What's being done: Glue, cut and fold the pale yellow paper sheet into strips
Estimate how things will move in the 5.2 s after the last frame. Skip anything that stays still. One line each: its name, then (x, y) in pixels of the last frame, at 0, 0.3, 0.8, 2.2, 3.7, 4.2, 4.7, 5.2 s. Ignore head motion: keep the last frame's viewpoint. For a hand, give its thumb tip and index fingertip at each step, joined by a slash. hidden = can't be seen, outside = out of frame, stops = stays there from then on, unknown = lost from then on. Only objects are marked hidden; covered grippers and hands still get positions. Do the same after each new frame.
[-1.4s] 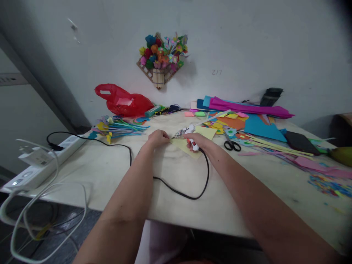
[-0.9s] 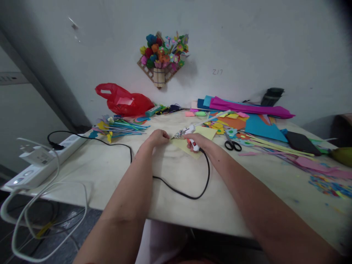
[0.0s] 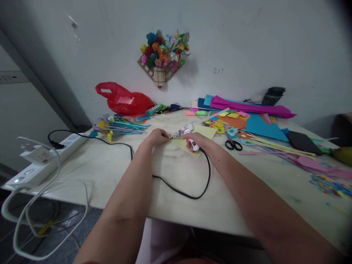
pale yellow paper sheet: (185, 144) (185, 145) (187, 145) (193, 147) (194, 147) stops
white hot glue gun: (189, 131) (189, 131) (191, 129) (200, 129) stops
left hand: (167, 140)/(168, 139) (168, 140)/(168, 139) (169, 141)/(169, 140) (179, 134)/(178, 132) (181, 137)/(181, 128) (181, 142)/(179, 130) (184, 146)/(182, 133) (189, 144)/(186, 134)
right hand: (181, 135)/(185, 141) (180, 136)/(186, 142) (186, 133)/(188, 139) (195, 133)/(198, 138) stops

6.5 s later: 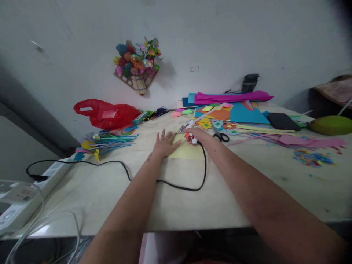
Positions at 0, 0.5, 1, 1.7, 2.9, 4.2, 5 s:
left hand: (180, 142)/(175, 134) (174, 137)/(173, 132) (175, 142)/(171, 142) (179, 142)/(171, 136) (184, 143)/(175, 135) (179, 138)/(172, 132) (180, 137)/(173, 131)

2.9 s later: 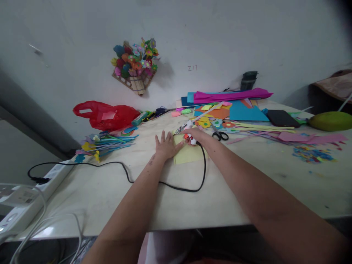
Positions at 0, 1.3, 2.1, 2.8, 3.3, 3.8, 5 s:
left hand: (183, 143)/(174, 135) (178, 138)/(172, 132) (179, 136)/(173, 131) (179, 136)/(173, 131) (180, 138)/(174, 131) (175, 135)/(174, 130) (172, 134)/(167, 130)
right hand: (181, 132)/(184, 136) (179, 129)/(182, 133) (178, 127)/(182, 131) (177, 127)/(180, 132) (179, 126)/(182, 131) (181, 124)/(183, 130) (183, 126)/(185, 130)

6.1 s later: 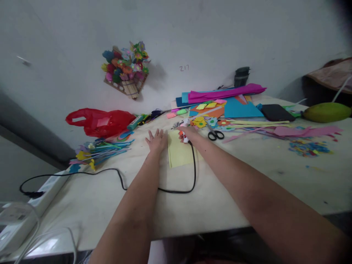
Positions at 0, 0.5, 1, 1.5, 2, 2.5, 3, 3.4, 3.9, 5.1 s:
left hand: (165, 135)/(163, 131) (171, 139)/(171, 138) (167, 137)/(168, 134) (168, 140)/(169, 135) unknown

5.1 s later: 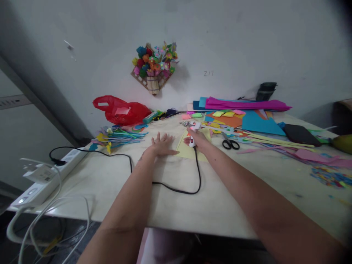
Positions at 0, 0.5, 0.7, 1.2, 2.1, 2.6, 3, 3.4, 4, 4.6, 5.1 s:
pale yellow paper sheet: (191, 149) (190, 149) (191, 149) (191, 149) (187, 149) (187, 150) (184, 152) (182, 148) (179, 143) (153, 114) (177, 115)
white hot glue gun: (194, 127) (194, 127) (193, 127) (195, 128) (194, 128) (193, 128) (194, 128) (193, 129) (198, 125) (188, 131) (180, 140)
left hand: (178, 154)/(172, 137) (179, 149)/(173, 138) (178, 152)/(173, 139) (172, 155)/(171, 153) (174, 144)/(170, 144) (178, 141)/(174, 144) (175, 143)/(172, 145) unknown
right hand: (187, 127)/(187, 131) (187, 128)/(188, 131) (187, 128)/(188, 132) (189, 126)/(189, 131) (187, 128)/(187, 132) (186, 129)/(186, 132) (188, 127)/(187, 131) (186, 129)/(186, 132) (193, 123)/(190, 128) (192, 137)/(191, 128) (180, 138)/(179, 133)

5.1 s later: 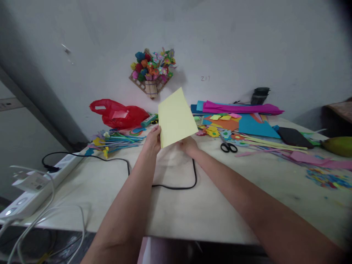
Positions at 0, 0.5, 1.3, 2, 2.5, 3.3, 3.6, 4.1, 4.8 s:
pale yellow paper sheet: (176, 119) (181, 124) (178, 127) (178, 127) (175, 130) (179, 123) (174, 126) (181, 121) (188, 127)
left hand: (162, 126)/(162, 125) (165, 129)/(166, 129) (171, 130)/(169, 132) (167, 130)/(166, 133) (154, 129)/(154, 131) (175, 130)/(172, 136) (170, 128)/(168, 134) (178, 125)/(176, 129) (184, 131)/(183, 132)
right hand: (178, 142)/(177, 136) (173, 138)/(174, 130) (179, 142)/(179, 140) (179, 141)/(181, 140) (179, 145)/(180, 142) (180, 141)/(181, 141) (178, 142)/(184, 145) (187, 139)/(190, 142) (223, 145)/(223, 140)

